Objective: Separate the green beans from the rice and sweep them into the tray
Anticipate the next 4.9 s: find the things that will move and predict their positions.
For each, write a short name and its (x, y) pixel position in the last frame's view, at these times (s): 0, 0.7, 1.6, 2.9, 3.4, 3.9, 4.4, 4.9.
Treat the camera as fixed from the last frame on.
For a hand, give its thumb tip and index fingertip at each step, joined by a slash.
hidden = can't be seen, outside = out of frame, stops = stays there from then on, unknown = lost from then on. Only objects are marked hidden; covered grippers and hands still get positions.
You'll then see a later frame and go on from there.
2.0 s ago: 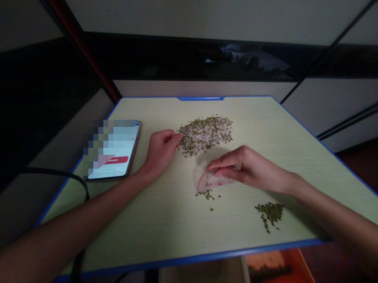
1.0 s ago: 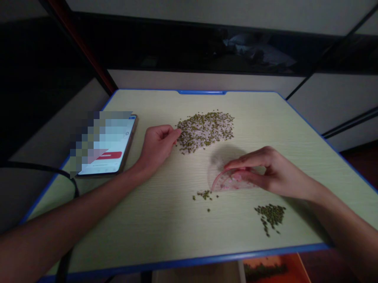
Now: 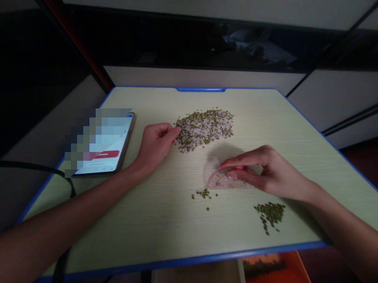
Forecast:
pink transparent protractor: (224, 180) (222, 183) (213, 183) (230, 173) (233, 162) (169, 217) (201, 217) (240, 215)
right hand: (230, 173)/(218, 173) (227, 176)/(214, 177) (219, 178)/(208, 176) (233, 164)/(233, 163) (248, 168)/(247, 170) (165, 258)/(163, 260) (198, 245)/(201, 246) (253, 243)/(240, 242)

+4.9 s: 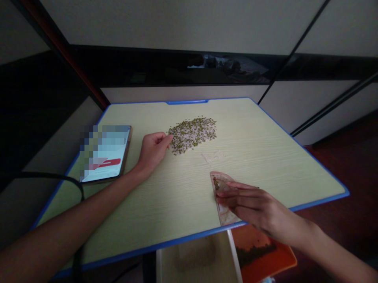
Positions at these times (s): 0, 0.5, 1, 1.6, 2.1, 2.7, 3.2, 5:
pink transparent protractor: (224, 197) (245, 192) (253, 190) (241, 154) (237, 162) (244, 176) (245, 177) (250, 194)
small pile of green beans: (248, 194) (248, 194) (248, 194) (248, 194) (248, 194) (251, 193) (251, 193) (263, 197)
left hand: (172, 137)/(169, 149) (173, 137)/(168, 148) (172, 138)/(168, 148) (173, 137)/(169, 148) (172, 137)/(169, 147) (170, 133)/(169, 145) (168, 110)/(181, 133) unknown
right hand: (233, 214)/(226, 219) (259, 211)/(248, 215) (273, 208)/(254, 209) (241, 151)/(237, 150) (235, 158)/(227, 158) (243, 173)/(233, 171) (243, 174)/(232, 170) (248, 192)/(238, 197)

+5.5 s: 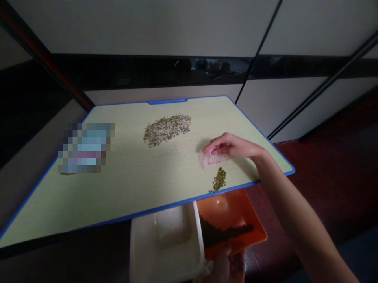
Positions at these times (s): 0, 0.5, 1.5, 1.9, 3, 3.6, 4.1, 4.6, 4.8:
pink transparent protractor: (213, 159) (216, 163) (225, 174) (224, 170) (213, 177) (221, 175) (228, 179) stops
orange plastic tray: (229, 224) (235, 222) stops
small pile of green beans: (219, 180) (219, 180) (222, 187) (223, 187) (225, 188) (229, 186) (229, 190) (229, 226) (229, 227)
left hand: (230, 245)/(229, 241) (235, 242)/(235, 240) (236, 240)/(238, 239) stops
right hand: (211, 154)/(203, 155) (215, 161)/(211, 159) (225, 171)/(221, 171) (223, 167)/(219, 166) (212, 171)/(204, 176) (219, 171)/(213, 173) (225, 173)/(217, 172) stops

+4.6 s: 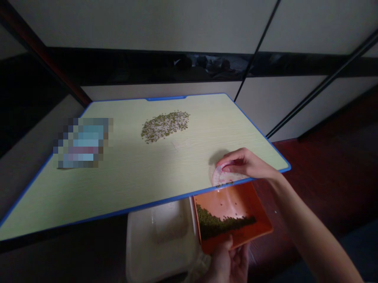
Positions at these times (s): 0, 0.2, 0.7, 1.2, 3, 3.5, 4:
pink transparent protractor: (226, 176) (226, 176) (227, 175) (226, 174) (220, 173) (203, 135) (191, 124)
orange plastic tray: (232, 215) (230, 214) (226, 213) (221, 217) (209, 206) (209, 206) hidden
small pile of green beans: (224, 222) (225, 222) (221, 219) (216, 226) hidden hidden hidden
left hand: (232, 234)/(235, 234) (232, 234)/(234, 234) (230, 232)/(226, 226) (226, 237)/(222, 228) unknown
right hand: (222, 171)/(216, 169) (222, 171)/(216, 169) (224, 171)/(219, 167) (224, 171)/(219, 167) (219, 169)/(215, 167) (203, 130)/(208, 131) (191, 121)/(195, 121)

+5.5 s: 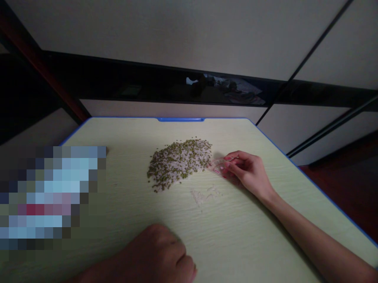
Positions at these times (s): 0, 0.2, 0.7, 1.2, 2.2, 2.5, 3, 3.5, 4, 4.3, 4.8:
left hand: (181, 264)/outside (180, 265)/outside (180, 266)/outside (180, 262)/outside (186, 264)/outside (189, 263)/outside (187, 264)/outside (184, 262)/outside stops
right hand: (223, 164)/(224, 162) (221, 163)/(223, 162) (224, 165)/(226, 164) (229, 162)/(230, 160) (228, 158)/(228, 155) (227, 158)/(228, 156) (228, 162)/(228, 159) (226, 160)/(226, 158) stops

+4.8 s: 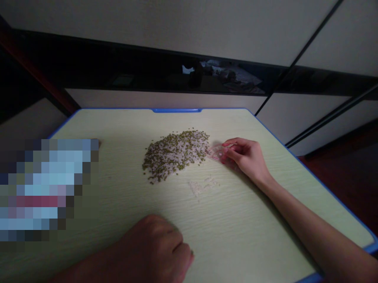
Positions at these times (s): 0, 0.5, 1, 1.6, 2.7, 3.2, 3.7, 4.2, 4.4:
pink transparent protractor: (219, 153) (219, 154) (220, 157) (219, 155) (222, 160) (221, 160) (221, 162) (222, 159) (222, 159)
right hand: (221, 150)/(222, 148) (222, 151)/(223, 148) (223, 152)/(223, 150) (221, 151)/(222, 149) (221, 155)/(221, 153) (220, 154)/(220, 152) (219, 158)/(219, 155) (222, 155)/(221, 153) (221, 155)/(220, 152)

